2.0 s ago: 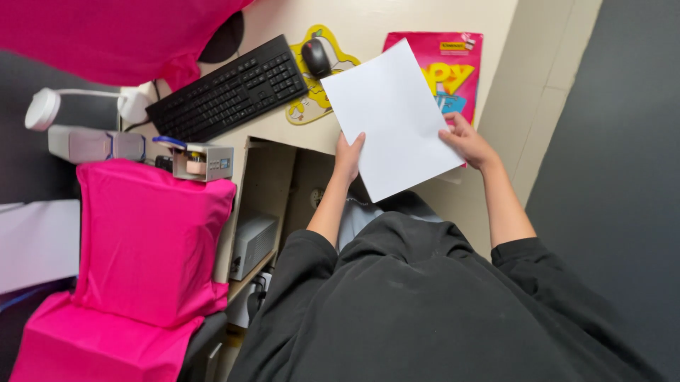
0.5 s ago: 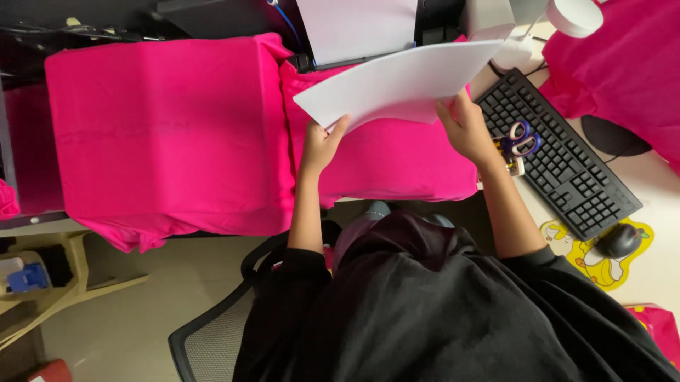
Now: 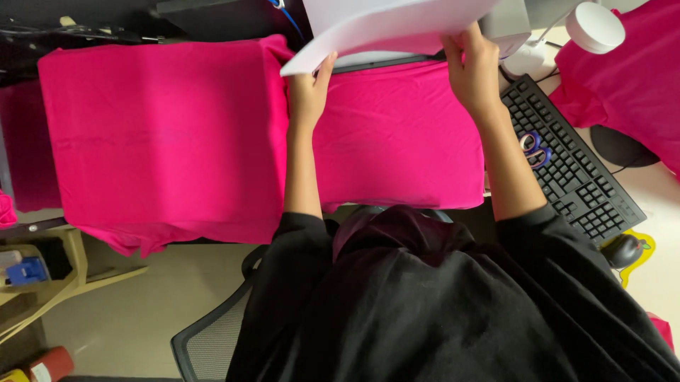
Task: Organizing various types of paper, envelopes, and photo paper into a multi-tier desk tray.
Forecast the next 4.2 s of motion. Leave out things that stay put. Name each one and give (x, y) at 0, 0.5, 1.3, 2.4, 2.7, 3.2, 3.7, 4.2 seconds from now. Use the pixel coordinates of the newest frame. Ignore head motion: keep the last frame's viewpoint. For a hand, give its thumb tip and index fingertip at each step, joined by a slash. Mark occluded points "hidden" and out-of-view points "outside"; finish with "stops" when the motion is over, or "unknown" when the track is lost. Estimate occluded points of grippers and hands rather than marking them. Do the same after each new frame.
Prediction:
stack of white paper sheets: (388, 25) (382, 9) (380, 13) (375, 11) (375, 11) (368, 14) stops
left hand: (332, 55)/(331, 49) (335, 31)/(333, 26) (340, 43)/(329, 27) (325, 51)/(318, 35) (324, 50)/(318, 33) (353, 105)/(348, 90) (356, 101)/(344, 75) (394, 127)/(391, 104)
right hand: (446, 38)/(454, 21) (439, 9)/outside (428, 28)/(432, 6) (422, 29)/outside (420, 37)/outside (415, 109)/(415, 83) (413, 92)/(417, 63) (414, 129)/(424, 99)

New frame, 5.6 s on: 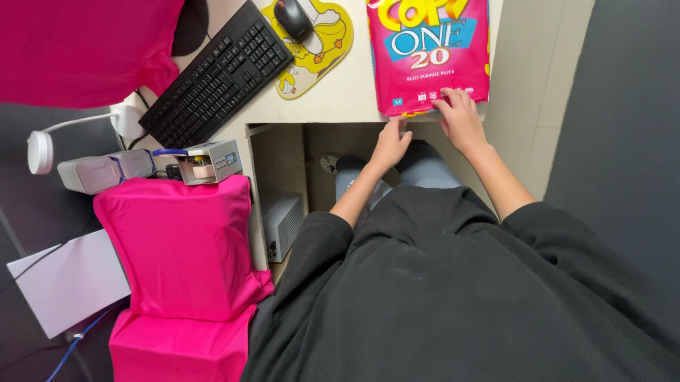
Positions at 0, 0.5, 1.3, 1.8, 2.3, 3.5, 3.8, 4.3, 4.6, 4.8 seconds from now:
stack of white paper sheets: hidden hidden hidden hidden hidden (407, 50) (395, 52) (399, 1) outside outside
pink Copy One paper pack: (429, 45) outside outside outside outside outside stops
left hand: (410, 130)/(407, 119) (409, 77)/(411, 84) (402, 45)/(404, 43) (400, 44)/(409, 41) (405, 46)/(412, 44) (384, 74)/(378, 64) (360, 69)/(344, 40) (347, 13)/(342, 5) outside outside
right hand: (444, 122)/(435, 101) (451, 65)/(443, 50) (435, 25)/(436, 10) (437, 18)/(437, 8) (436, 26)/(439, 15) (419, 52)/(420, 47) (419, 50)/(414, 45) outside outside outside

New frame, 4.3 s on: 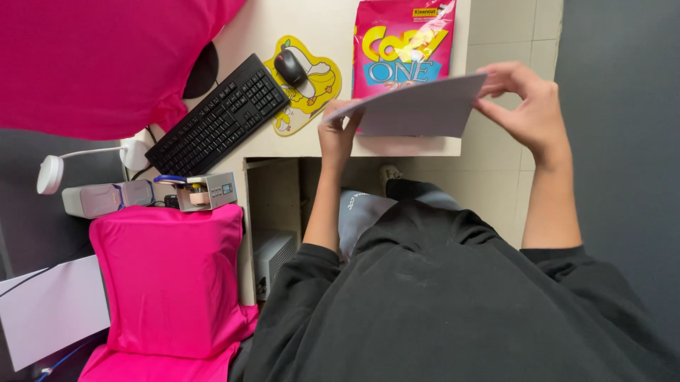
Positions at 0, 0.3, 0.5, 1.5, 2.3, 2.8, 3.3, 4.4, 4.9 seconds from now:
stack of white paper sheets: (409, 106) (428, 72) (444, 65) (288, 100) (127, 229) (109, 230) (101, 240) stops
black printer feed flap: hidden hidden hidden (108, 233) (108, 233) (100, 217) (95, 219) (86, 224) (77, 234)
left hand: (363, 114)/(358, 109) (381, 77)/(379, 72) (391, 69)/(391, 66) (262, 134)/(254, 126) (101, 242)/(87, 241) (99, 233)/(85, 235) (102, 232)/(83, 234) (105, 226)/(89, 229) (94, 234)/(77, 237)
right hand: (474, 99)/(483, 72) (467, 79)/(465, 71) (471, 77)/(470, 71) (330, 101)/(329, 90) (145, 221)/(150, 216) (126, 220)/(134, 217) (72, 231)/(61, 233) (80, 232)/(71, 218) (77, 233)/(75, 222)

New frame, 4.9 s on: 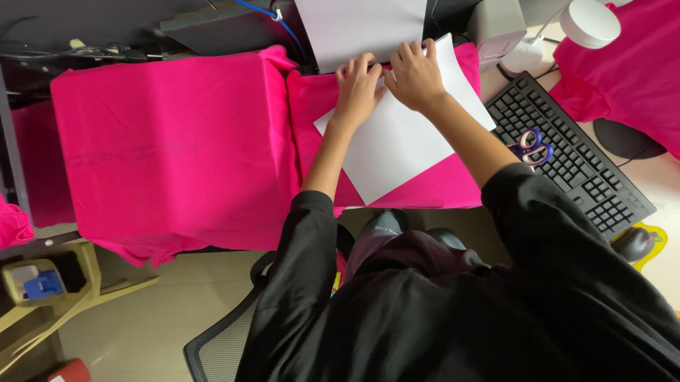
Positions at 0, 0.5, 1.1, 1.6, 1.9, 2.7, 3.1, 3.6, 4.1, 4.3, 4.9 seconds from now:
stack of white paper sheets: (404, 122) (404, 122) (405, 107) (403, 66) (388, 77) outside outside outside (365, 8) stops
black printer feed flap: (380, 66) (377, 67) (364, 50) stops
left hand: (386, 89)/(382, 72) (384, 94)/(380, 77) (372, 92)/(368, 79) (331, 87)/(323, 65) (335, 98)/(335, 91) (316, 25)/(314, 14) (314, 25)/(311, 16) (317, 26)/(312, 16) (322, 42)/(312, 25) (319, 50)/(312, 39) (318, 55)/(304, 34)
right hand: (387, 71)/(398, 66) (390, 88)/(393, 60) (473, 101)/(519, 72) (449, 82)/(451, 64) (438, 85)/(433, 71) outside outside outside (416, 14)/(416, 6) (413, 26)/(421, 28) (411, 33)/outside

